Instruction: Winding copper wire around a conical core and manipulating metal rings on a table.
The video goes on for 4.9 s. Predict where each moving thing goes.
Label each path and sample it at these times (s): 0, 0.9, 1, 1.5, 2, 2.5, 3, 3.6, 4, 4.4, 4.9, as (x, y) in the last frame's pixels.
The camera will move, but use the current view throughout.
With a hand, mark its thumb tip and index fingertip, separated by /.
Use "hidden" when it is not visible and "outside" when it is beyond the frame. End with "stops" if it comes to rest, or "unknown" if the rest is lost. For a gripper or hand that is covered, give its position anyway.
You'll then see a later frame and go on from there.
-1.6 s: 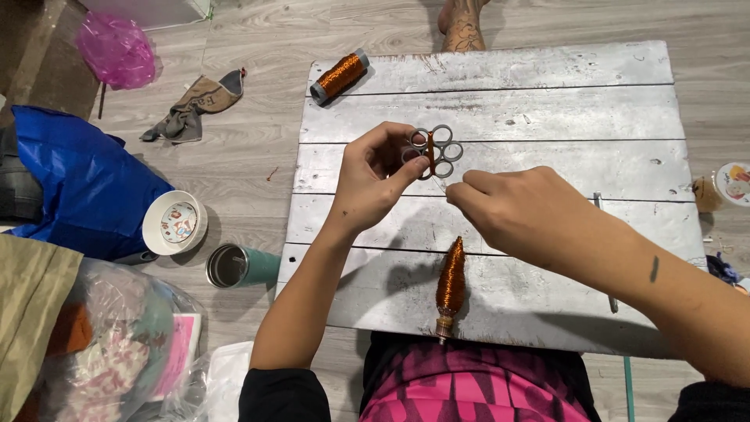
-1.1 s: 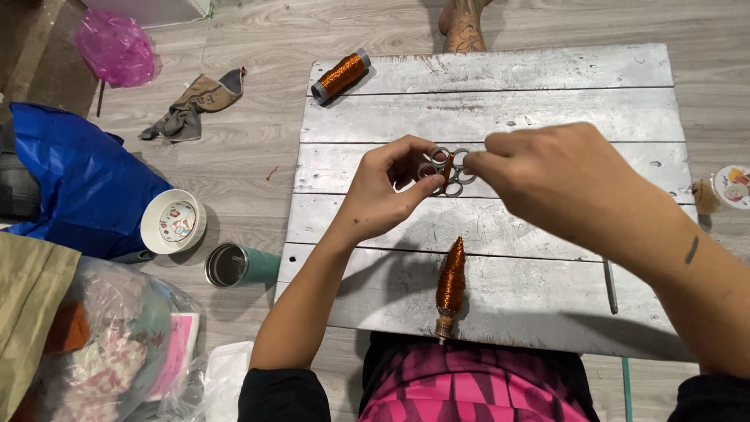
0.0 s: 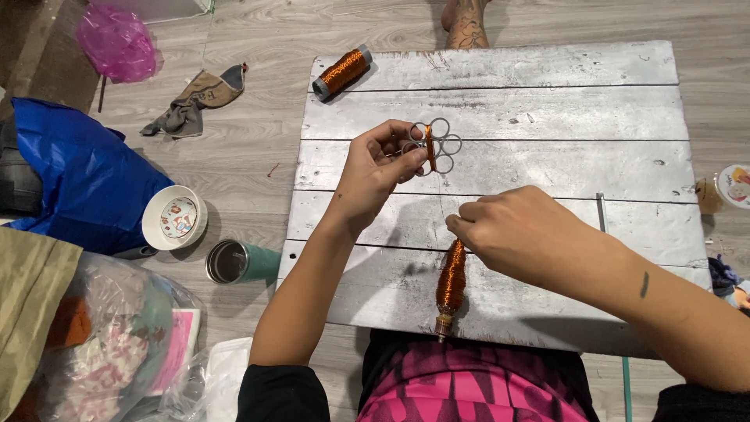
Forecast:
gray metal ring cluster wrapped with copper wire: (430, 148) (428, 143) (427, 142) (432, 145) (455, 174) (462, 181) (461, 180) (458, 179) (458, 181) (455, 178) (461, 179)
left hand: (425, 151)/(422, 136) (420, 148)/(418, 134) (419, 148)/(417, 134) (428, 151)/(423, 137) (450, 185)/(451, 163) (456, 197)/(457, 172) (453, 194)/(456, 172) (462, 198)/(457, 169) (461, 199)/(458, 167) (456, 190)/(461, 168) (468, 199)/(469, 175)
right hand: (476, 220)/(484, 236) (475, 220)/(479, 234) (472, 219)/(477, 232) (468, 215)/(488, 234) (496, 154)/(484, 156) (495, 141)/(484, 139) (492, 142)/(484, 140) (491, 139)/(484, 137) (489, 143)/(479, 140) stops

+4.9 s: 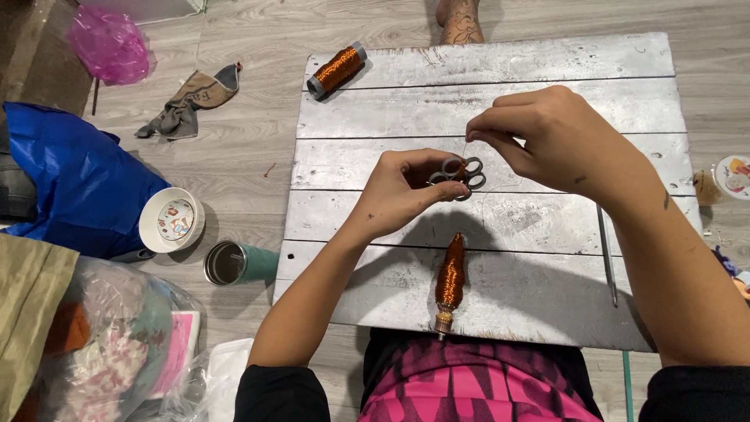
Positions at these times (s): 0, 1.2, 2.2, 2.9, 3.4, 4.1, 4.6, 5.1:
gray metal ring cluster wrapped with copper wire: (458, 176) (451, 171) (459, 165) (417, 125) (442, 151) (422, 139) (440, 155) (449, 166)
left hand: (465, 196)/(466, 171) (459, 180)/(464, 153) (453, 174)/(458, 158) (410, 127)/(408, 116) (437, 149)/(439, 137) (412, 137)/(415, 124) (433, 150)/(435, 139) (442, 169)/(446, 155)
right hand: (485, 139)/(474, 135) (486, 133)/(478, 131) (477, 147)/(468, 144) (455, 177)/(466, 191) (467, 129)/(455, 134) (445, 181)/(439, 194) (469, 138)/(467, 147) (469, 126)/(461, 127)

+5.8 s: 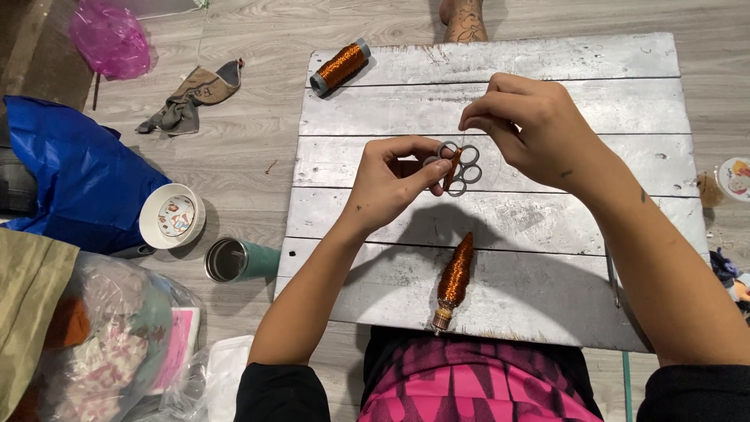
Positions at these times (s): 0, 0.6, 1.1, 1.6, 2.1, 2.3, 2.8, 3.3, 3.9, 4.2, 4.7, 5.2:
gray metal ring cluster wrapped with copper wire: (452, 168) (418, 128) (431, 135) (438, 140) (450, 159) (453, 165) (430, 136) (456, 165) (442, 154) (454, 169) (446, 151) (457, 176)
conical bobbin of copper wire: (455, 279) (455, 279) (455, 279) (447, 271) (401, 227) (402, 229) stops
left hand: (448, 169)/(452, 155) (406, 128)/(408, 117) (423, 132)/(422, 121) (432, 139)/(434, 127) (442, 168)/(447, 152) (449, 170)/(453, 156) (420, 135)/(422, 125) (448, 165)/(453, 151) (435, 150)/(439, 140) (449, 163)/(453, 155) (438, 148)/(442, 138) (451, 174)/(455, 162)
right hand: (471, 122)/(469, 124) (443, 174)/(440, 181) (454, 173)/(474, 192) (460, 167)/(470, 176) (482, 120)/(477, 122) (492, 109)/(478, 109) (445, 200)/(436, 201) (483, 117)/(478, 126) (476, 191)/(464, 193) (485, 111)/(473, 119) (474, 193)/(465, 194) (481, 123)/(468, 131)

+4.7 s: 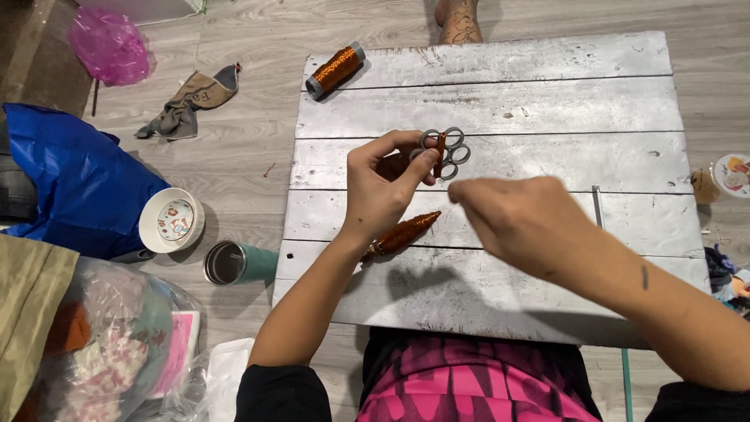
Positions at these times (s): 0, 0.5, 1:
gray metal ring cluster wrapped with copper wire: (441, 154) (452, 179) (442, 162)
left hand: (433, 150)/(436, 141) (445, 176)/(449, 165) (439, 157)/(442, 147)
right hand: (469, 194)/(461, 196) (476, 125)/(463, 132) (477, 181)/(463, 178)

